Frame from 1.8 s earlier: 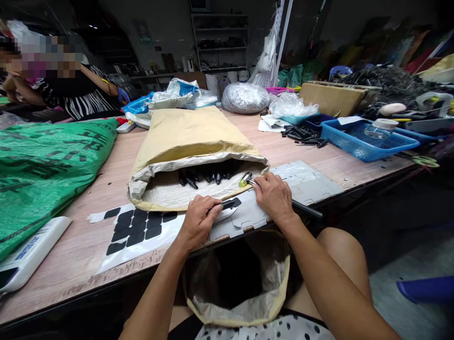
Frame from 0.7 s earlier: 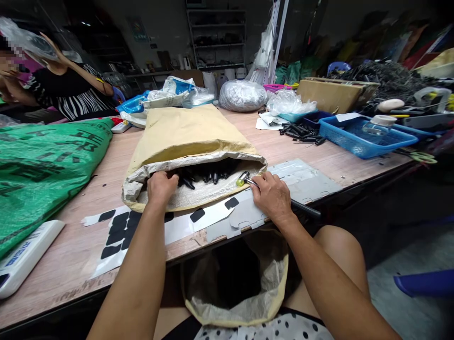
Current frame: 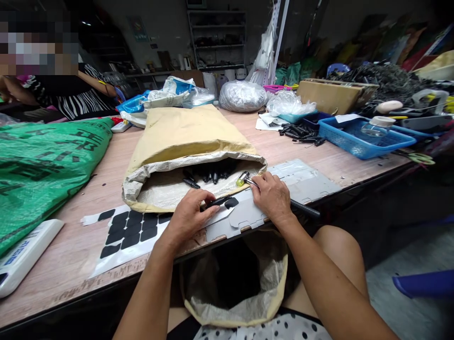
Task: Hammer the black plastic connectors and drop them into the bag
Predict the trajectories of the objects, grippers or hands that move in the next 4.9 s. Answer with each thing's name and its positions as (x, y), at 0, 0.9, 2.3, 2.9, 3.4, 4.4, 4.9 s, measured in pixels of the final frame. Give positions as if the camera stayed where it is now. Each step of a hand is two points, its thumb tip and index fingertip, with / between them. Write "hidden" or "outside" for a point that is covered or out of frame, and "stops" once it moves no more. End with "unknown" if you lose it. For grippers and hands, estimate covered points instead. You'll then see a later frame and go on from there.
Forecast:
small mallet with yellow face and black handle: (281, 196) (259, 218) (280, 192) stops
black plastic connector: (214, 203) (213, 206) (218, 199) (221, 205) (218, 203) (219, 203) (229, 222)
left hand: (219, 207)/(216, 204) (217, 209)/(215, 208) (212, 199)/(211, 210) (212, 200)/(206, 216) (214, 205)/(216, 206) (214, 207)/(215, 208) (226, 230)/(229, 227)
right hand: (254, 185)/(253, 181) (235, 204)/(222, 195) (254, 183)/(250, 178) (218, 211)/(219, 204) (217, 208)/(223, 203) (224, 201)/(229, 192) (251, 181)/(252, 179)

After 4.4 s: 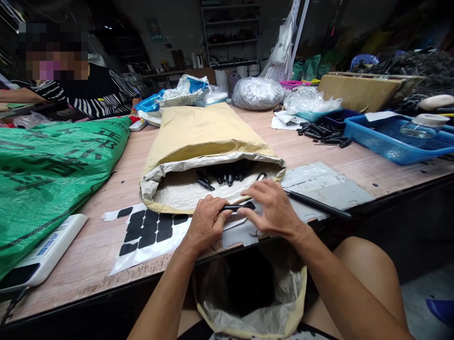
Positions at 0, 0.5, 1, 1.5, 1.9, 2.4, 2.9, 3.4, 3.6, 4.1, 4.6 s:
small mallet with yellow face and black handle: (302, 198) (303, 198) (304, 199) (304, 199) (305, 199) (304, 199) (279, 228) (284, 230) (292, 222) (301, 205) (302, 203)
black plastic connector: (236, 207) (249, 230) (250, 277) hidden hidden hidden hidden hidden hidden hidden hidden
black plastic connector: (206, 185) (206, 185) (206, 185) (206, 184) (217, 191) (233, 209) (231, 208) (231, 210) (233, 209) (231, 205) (230, 204)
left hand: (230, 211)/(230, 212) (245, 239)/(247, 235) (254, 287)/(253, 272) (204, 186)/(211, 183) (216, 195)/(214, 194) (232, 215)/(231, 209) (232, 215)/(230, 210) (232, 215)/(230, 209) (233, 214)/(232, 209) (228, 203)/(224, 217) (225, 199)/(225, 218)
right hand: (241, 206)/(245, 196) (268, 184)/(269, 182) (269, 184)/(269, 182) (268, 184)/(269, 182) (268, 185)/(270, 181) (271, 184)/(269, 182) (248, 206)/(239, 199) (251, 207)/(242, 201) (259, 198)/(251, 191) (269, 186)/(266, 182) (270, 187)/(266, 182)

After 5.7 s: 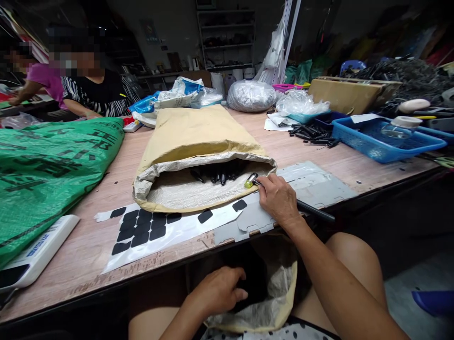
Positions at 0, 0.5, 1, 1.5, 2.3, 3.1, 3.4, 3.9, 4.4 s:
small mallet with yellow face and black handle: (291, 200) (292, 201) (291, 200) (291, 200) (272, 226) (289, 202) stops
black plastic connector: (198, 176) (198, 176) (223, 197) (225, 207) (225, 206) (229, 204) (226, 205) stops
left hand: (246, 297)/(249, 286) (190, 177)/(197, 171) (218, 201)/(219, 197) (224, 213)/(224, 208) (224, 213)/(224, 208) (222, 201)/(221, 212) (221, 200)/(218, 214) (223, 205)/(225, 205) (225, 207)/(226, 204)
right hand: (261, 185)/(258, 181) (261, 185)/(258, 181) (261, 186)/(258, 181) (264, 185)/(258, 178) (245, 206)/(232, 197) (259, 190)/(253, 181) (227, 212)/(227, 200) (227, 208)/(232, 205) (228, 208)/(234, 208)

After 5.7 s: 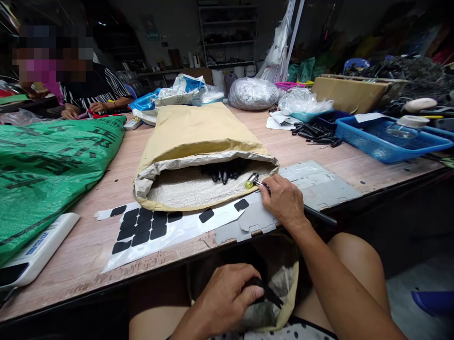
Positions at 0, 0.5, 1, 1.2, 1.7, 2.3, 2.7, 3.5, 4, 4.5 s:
small mallet with yellow face and black handle: (292, 201) (292, 201) (293, 201) (292, 201) (292, 202) (275, 209) (281, 209) (288, 196) stops
black plastic connector: (215, 177) (215, 177) (217, 179) (212, 184) (231, 204) (232, 204) (233, 203) (235, 201) (230, 204) (231, 203)
left hand: (262, 291)/(264, 287) (260, 259)/(262, 259) (216, 179)/(211, 184) (213, 190)/(208, 194) (229, 210)/(227, 207) (229, 211)/(223, 207) (228, 212)/(225, 206) (225, 205)/(226, 205) (226, 208)/(228, 204) (227, 207)/(231, 204)
right hand: (263, 186)/(265, 186) (262, 186)/(265, 186) (263, 186)/(264, 185) (263, 185)/(264, 185) (265, 187)/(265, 186) (250, 203)/(235, 194) (255, 202)/(239, 191) (248, 196)/(243, 183) (231, 209)/(232, 202) (233, 208)/(235, 204)

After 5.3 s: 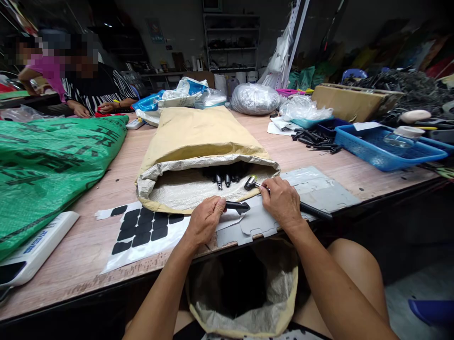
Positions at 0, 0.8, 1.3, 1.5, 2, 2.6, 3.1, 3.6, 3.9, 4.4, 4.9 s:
small mallet with yellow face and black handle: (289, 200) (288, 199) (289, 199) (289, 200) (289, 200) (288, 200) (290, 200) (275, 214) (281, 216) (294, 200) (294, 200)
black plastic connector: (236, 206) (250, 276) (244, 273) (239, 279) hidden hidden hidden hidden hidden hidden hidden
black plastic connector: (219, 181) (219, 181) (219, 181) (219, 181) (218, 180) (224, 186) (225, 208) (228, 208) (227, 208) stops
left hand: (225, 199)/(222, 215) (238, 263)/(240, 297) (235, 262)/(235, 292) (240, 269)/(240, 289) (230, 185)/(226, 196) (225, 195)/(222, 193) (229, 213)/(227, 208) (230, 213)/(229, 212) (229, 213)/(230, 209) (226, 213)/(225, 207) (225, 214)/(224, 206)
right hand: (262, 187)/(264, 188) (263, 189)/(264, 188) (263, 189)/(264, 187) (263, 189)/(264, 187) (263, 189)/(264, 188) (263, 189)/(264, 187) (264, 188)/(265, 187) (249, 207)/(236, 198) (255, 207)/(241, 197) (269, 190)/(258, 181) (268, 189)/(260, 184)

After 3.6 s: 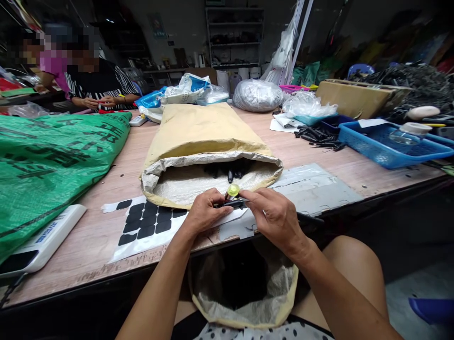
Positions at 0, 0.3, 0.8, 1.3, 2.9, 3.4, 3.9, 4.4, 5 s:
small mallet with yellow face and black handle: (277, 208) (283, 211) (296, 196) (296, 196) (295, 195) (295, 195) (294, 195) (295, 198) (274, 217)
black plastic connector: (231, 177) (231, 177) (231, 177) (231, 177) (231, 177) (230, 176) (231, 188) (232, 204) (226, 205)
right hand: (251, 202)/(238, 193) (257, 202)/(244, 192) (271, 186)/(260, 177) (270, 185)/(262, 180) (268, 185)/(263, 180) (268, 185)/(263, 180) (269, 185)/(263, 180) (273, 184)/(263, 175) (253, 207)/(235, 199)

